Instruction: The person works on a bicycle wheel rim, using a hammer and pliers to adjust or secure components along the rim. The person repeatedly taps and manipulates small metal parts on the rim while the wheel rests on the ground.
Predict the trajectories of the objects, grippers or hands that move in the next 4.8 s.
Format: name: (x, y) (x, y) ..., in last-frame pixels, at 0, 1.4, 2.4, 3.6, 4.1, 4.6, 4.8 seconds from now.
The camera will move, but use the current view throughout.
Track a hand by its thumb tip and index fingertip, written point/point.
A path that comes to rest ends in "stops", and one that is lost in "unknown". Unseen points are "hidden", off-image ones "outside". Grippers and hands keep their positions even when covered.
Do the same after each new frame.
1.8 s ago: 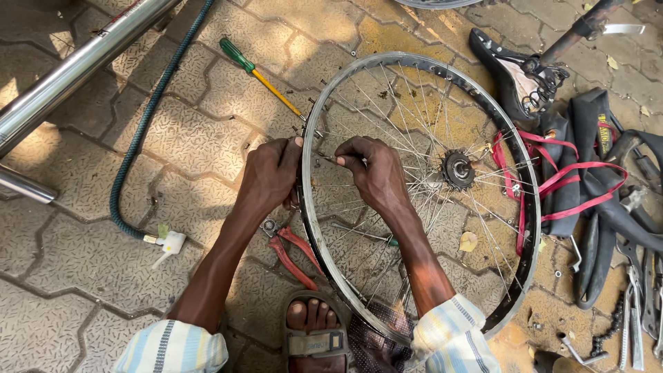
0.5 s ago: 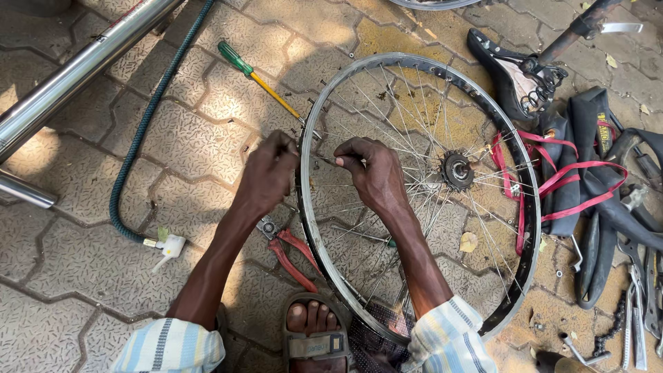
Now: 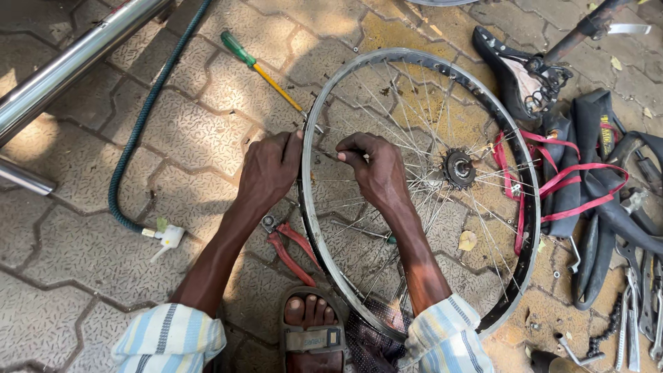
left hand: (298, 133)/(292, 156) (292, 125)/(294, 142) (297, 130)/(294, 160) (299, 113)/(293, 141) (297, 121)/(290, 151) stops
right hand: (341, 155)/(339, 150) (339, 167)/(338, 161) (339, 174)/(336, 167) (338, 186)/(336, 181) (339, 189)/(338, 182) stops

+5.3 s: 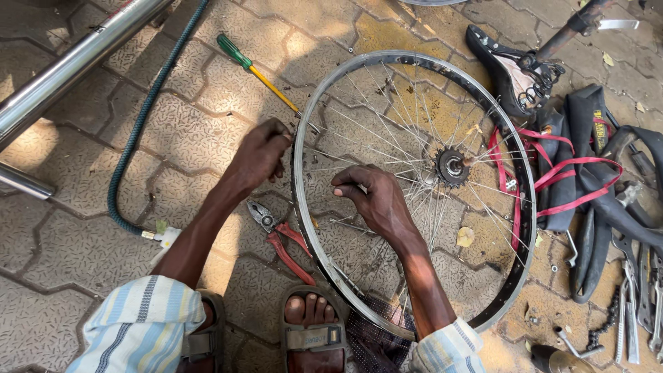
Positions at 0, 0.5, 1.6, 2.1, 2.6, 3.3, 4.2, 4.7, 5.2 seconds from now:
left hand: (291, 134)/(291, 147) (291, 129)/(285, 158) (296, 124)/(298, 145) (291, 124)/(279, 159) (291, 131)/(298, 146) (281, 133)/(271, 164) (294, 136)/(294, 151) (301, 148)/(299, 143) (291, 144)/(290, 155)
right hand: (336, 191)/(335, 185) (338, 194)/(335, 189) (342, 209)/(339, 204) (342, 210)/(339, 203) (340, 213)/(338, 205) (340, 216)/(339, 207) (347, 231)/(344, 226) (359, 160)/(359, 154) (352, 155)/(354, 152)

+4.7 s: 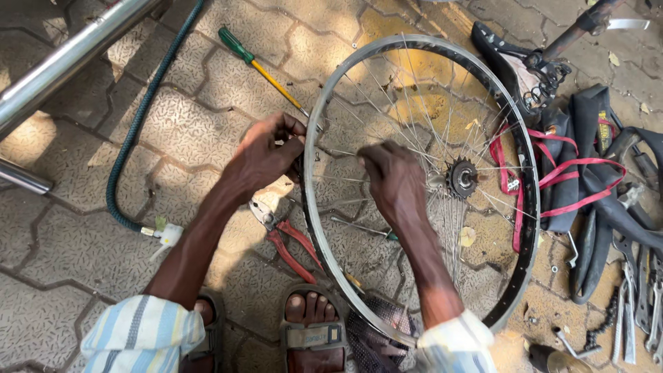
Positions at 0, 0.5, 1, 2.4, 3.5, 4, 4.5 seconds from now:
left hand: (303, 145)/(300, 140) (292, 141)/(291, 151) (301, 132)/(306, 131) (298, 143)/(299, 139) (293, 132)/(293, 134) (297, 132)/(296, 123) (295, 135)/(294, 133)
right hand: (361, 158)/(361, 152) (354, 153)/(356, 150) (359, 147)/(361, 139) (319, 198)/(321, 179) (291, 218)/(304, 168) (294, 217)/(304, 167) (427, 265)/(390, 196)

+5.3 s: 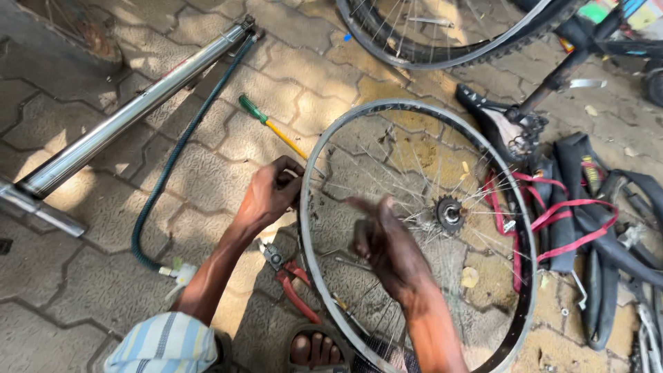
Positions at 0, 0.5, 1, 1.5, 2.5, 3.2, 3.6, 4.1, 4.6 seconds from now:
left hand: (301, 177)/(300, 177) (292, 176)/(289, 173) (304, 162)/(307, 159) (301, 166)/(305, 158) (315, 153)/(314, 152) (306, 156)/(306, 152) (309, 147)/(308, 161) (306, 148)/(305, 164) (310, 150)/(305, 176)
right hand: (399, 197)/(348, 195) (386, 207)/(348, 200) (325, 219)/(358, 171) (330, 230)/(361, 175) (363, 223)/(385, 187) (352, 236)/(366, 210) (355, 241)/(366, 213) (355, 245)/(365, 219) (355, 248)/(365, 223)

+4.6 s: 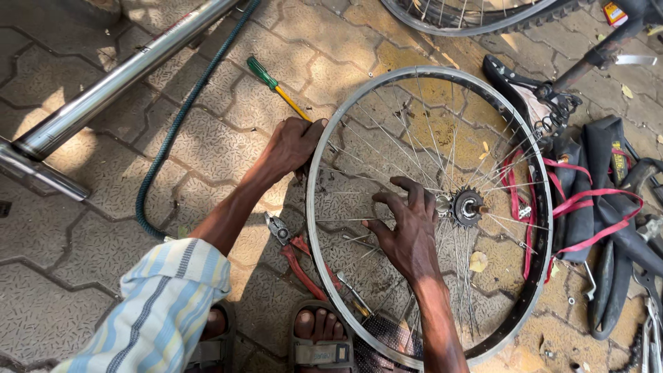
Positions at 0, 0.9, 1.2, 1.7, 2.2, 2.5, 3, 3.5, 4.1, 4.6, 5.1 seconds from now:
left hand: (321, 122)/(314, 149) (317, 125)/(310, 154) (314, 130)/(317, 146) (310, 134)/(311, 139) (340, 124)/(347, 119) (341, 109)/(337, 129) (336, 110)/(335, 124) (333, 108)/(328, 124) (326, 111)/(322, 129) (309, 140)/(309, 160) (334, 117)/(348, 101)
right hand: (363, 226)/(374, 201) (363, 226)/(372, 205) (363, 228)/(374, 205) (365, 228)/(372, 206) (405, 200)/(434, 182) (403, 204)/(427, 182) (401, 205)/(421, 181) (397, 204)/(417, 181) (395, 205)/(415, 182) (395, 205)/(414, 182) (438, 191)/(458, 184)

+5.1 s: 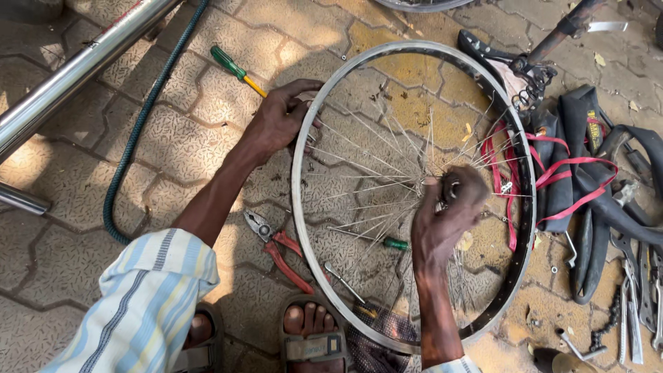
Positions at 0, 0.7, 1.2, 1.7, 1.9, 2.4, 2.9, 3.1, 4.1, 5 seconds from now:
spoked bicycle wheel without tire: (414, 198) (418, 196) (401, 171) (401, 165) (402, 162) (401, 165) (400, 165) (401, 171) stops
left hand: (310, 104)/(323, 87) (323, 85)/(321, 98) (279, 86)/(279, 91) (281, 97)/(286, 101) (286, 89)/(283, 111) (278, 93)/(283, 110) (281, 97)/(287, 110) (280, 95)/(283, 115) (280, 95)/(283, 113) (283, 88)/(287, 91)
right hand: (421, 173)/(439, 165) (459, 180)/(469, 183) (432, 153)/(440, 146) (442, 161)/(445, 151) (443, 160)/(447, 151) (441, 161)/(447, 151) stops

